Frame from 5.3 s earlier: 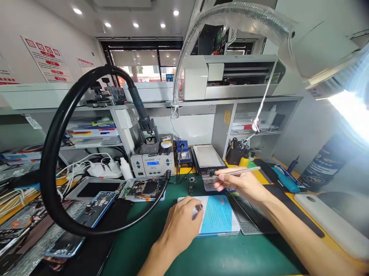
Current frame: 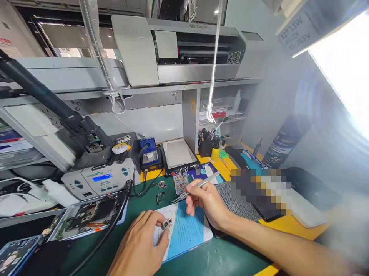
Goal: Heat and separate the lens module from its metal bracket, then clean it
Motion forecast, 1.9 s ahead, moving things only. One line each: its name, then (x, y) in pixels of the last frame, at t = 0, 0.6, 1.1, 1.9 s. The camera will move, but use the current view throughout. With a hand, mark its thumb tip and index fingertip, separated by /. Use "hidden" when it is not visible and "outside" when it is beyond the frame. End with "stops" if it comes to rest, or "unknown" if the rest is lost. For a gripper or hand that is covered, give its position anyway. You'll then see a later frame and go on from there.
small camera lens module in metal bracket: (167, 225) (169, 198) (162, 197) (164, 194)
metal tweezers: (196, 187) (209, 181) (197, 183) (189, 185)
left hand: (161, 227)/(162, 228) (167, 197)/(169, 193) (160, 198)/(160, 193) (162, 197)/(163, 192)
right hand: (185, 186)/(189, 194) (191, 176)/(190, 177) (185, 182)/(181, 183) (183, 182)/(177, 187)

